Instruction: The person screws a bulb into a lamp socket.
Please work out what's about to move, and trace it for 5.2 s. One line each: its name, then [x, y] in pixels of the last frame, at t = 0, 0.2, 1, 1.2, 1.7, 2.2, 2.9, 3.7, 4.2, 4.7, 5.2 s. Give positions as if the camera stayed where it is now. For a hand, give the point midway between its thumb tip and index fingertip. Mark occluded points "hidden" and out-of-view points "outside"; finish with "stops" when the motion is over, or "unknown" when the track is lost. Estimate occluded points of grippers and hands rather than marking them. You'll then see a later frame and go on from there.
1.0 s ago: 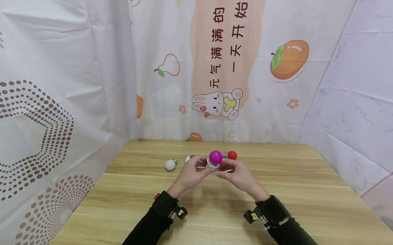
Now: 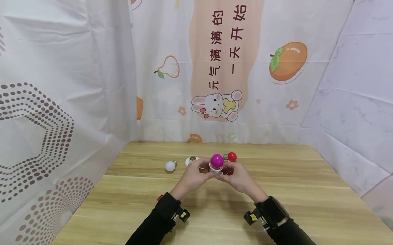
magenta bulb in white socket: [216, 163] [219, 163] [233, 162] [238, 164] [245, 168] [249, 172] [250, 171] [255, 167] stops
left hand: [220, 169] [224, 169] [238, 170] [242, 171] [249, 176] [249, 179] [245, 180] [231, 171] [231, 166] [231, 171] [230, 173]
right hand: [219, 175] [222, 174] [237, 171] [241, 173] [251, 178] [254, 182] [256, 180] [261, 176] [261, 175] [261, 175] [265, 171]

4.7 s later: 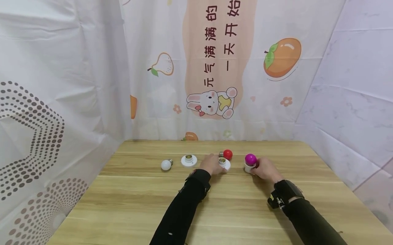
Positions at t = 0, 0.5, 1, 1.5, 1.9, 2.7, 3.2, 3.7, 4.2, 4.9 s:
white square lamp socket: [223, 163] [222, 165] [222, 166] [221, 167] [220, 169] [219, 160] [216, 155] [215, 155] [213, 157] [209, 159]
left hand: [227, 168] [226, 170] [225, 173] [224, 174] [223, 174] [223, 162] [219, 155] [216, 152] [216, 154] [214, 156]
right hand: [256, 171] [260, 167] [241, 158] [229, 175] [226, 175] [225, 166] [224, 161] [222, 161] [221, 157] [218, 159]

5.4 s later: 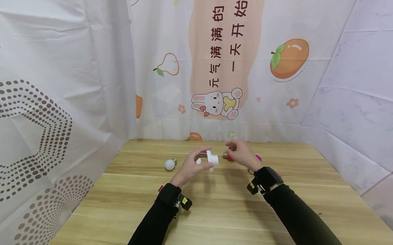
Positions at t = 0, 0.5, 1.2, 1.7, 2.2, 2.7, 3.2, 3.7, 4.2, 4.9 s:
right hand: [229, 149] [229, 150] [233, 160] [230, 159] [226, 153] [229, 151] [231, 152] [231, 155] [229, 158] [227, 159]

